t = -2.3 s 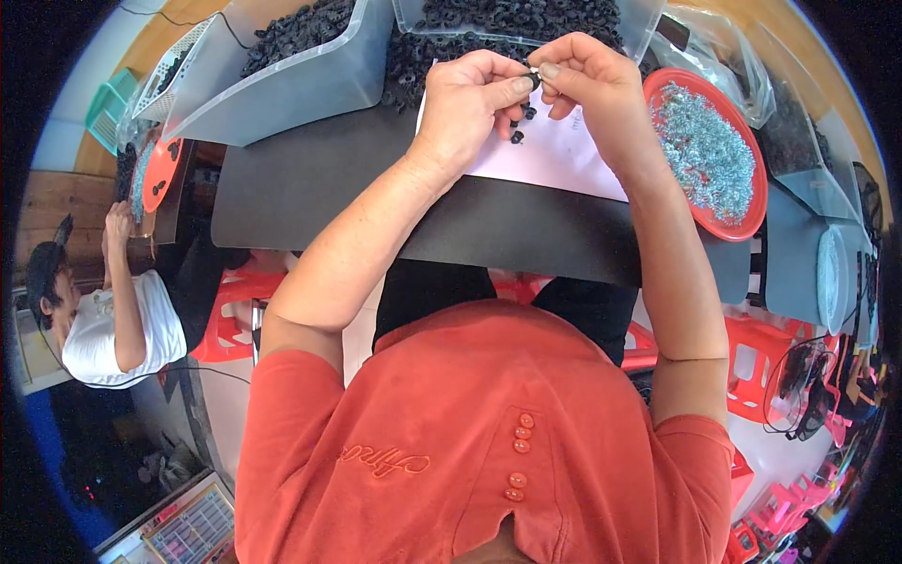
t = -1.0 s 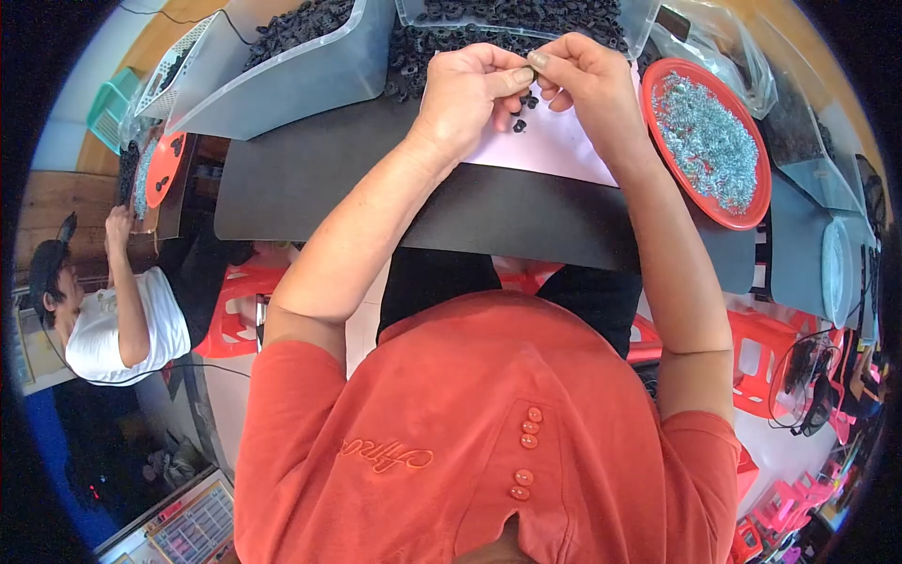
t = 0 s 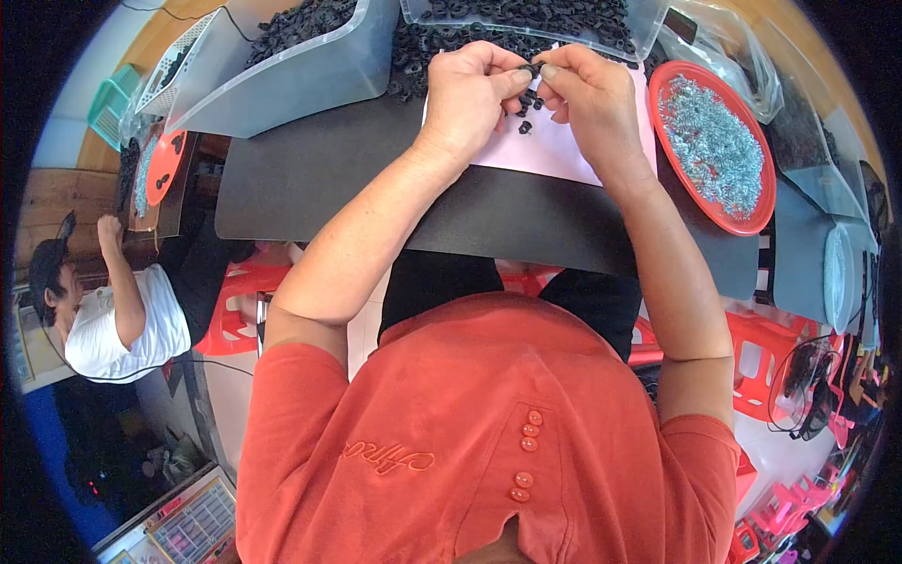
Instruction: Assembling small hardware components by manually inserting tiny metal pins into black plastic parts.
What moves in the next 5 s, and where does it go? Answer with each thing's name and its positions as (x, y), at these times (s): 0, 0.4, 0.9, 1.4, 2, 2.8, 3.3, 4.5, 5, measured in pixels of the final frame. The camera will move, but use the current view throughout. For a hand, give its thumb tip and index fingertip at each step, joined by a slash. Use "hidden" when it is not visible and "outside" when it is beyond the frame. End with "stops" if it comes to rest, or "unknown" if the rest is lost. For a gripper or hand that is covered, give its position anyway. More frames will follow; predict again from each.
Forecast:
left hand: (527, 74)/(526, 74) (530, 80)/(528, 79) (532, 84)/(530, 86) (526, 87)/(522, 81) (527, 82)/(524, 80) (535, 75)/(534, 79) outside (571, 106)/(578, 97) (585, 92)/(582, 79)
right hand: (546, 70)/(536, 69) (546, 73)/(543, 74) (536, 80)/(544, 70) (539, 83)/(542, 79) (539, 81)/(539, 77) (521, 90)/(537, 73) (604, 65)/(608, 53) (631, 43)/(627, 40) (619, 51)/(616, 54)

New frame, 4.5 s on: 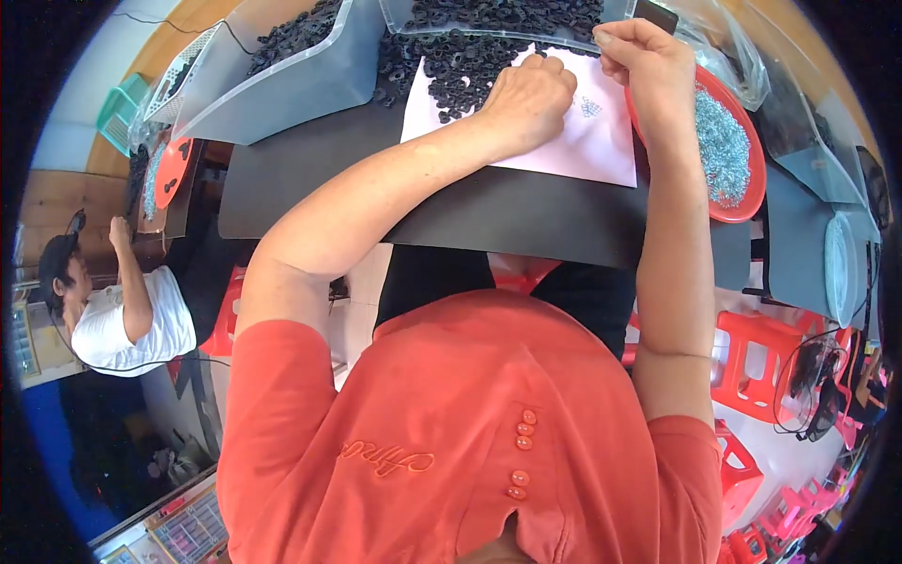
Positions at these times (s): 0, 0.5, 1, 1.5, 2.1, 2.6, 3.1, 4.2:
small black plastic part: hidden hidden hidden hidden (469, 63) (528, 63) (525, 73) (509, 47)
left hand: (549, 103)/(556, 93) (559, 87)/(556, 75) (539, 73)/(531, 56) (469, 76)/(465, 50) (478, 74)/(472, 54) (519, 60)/(526, 59) (523, 69)/(530, 68) (501, 48)/(508, 48)
right hand: (599, 35)/(596, 32) (588, 43)/(587, 48) (546, 65)/(554, 86) (557, 58)/(563, 76) (549, 58)/(556, 77) (550, 47)/(555, 66) (533, 57)/(541, 77) (556, 79)/(557, 75)

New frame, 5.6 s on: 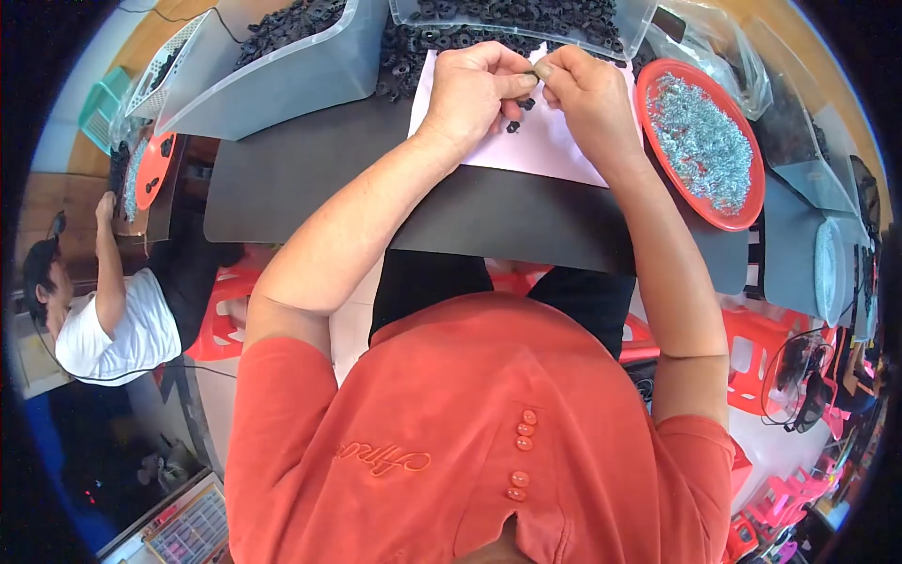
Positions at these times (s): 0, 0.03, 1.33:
right hand: (544, 68)/(543, 73) (544, 69)/(544, 73) (531, 81)/(541, 62)

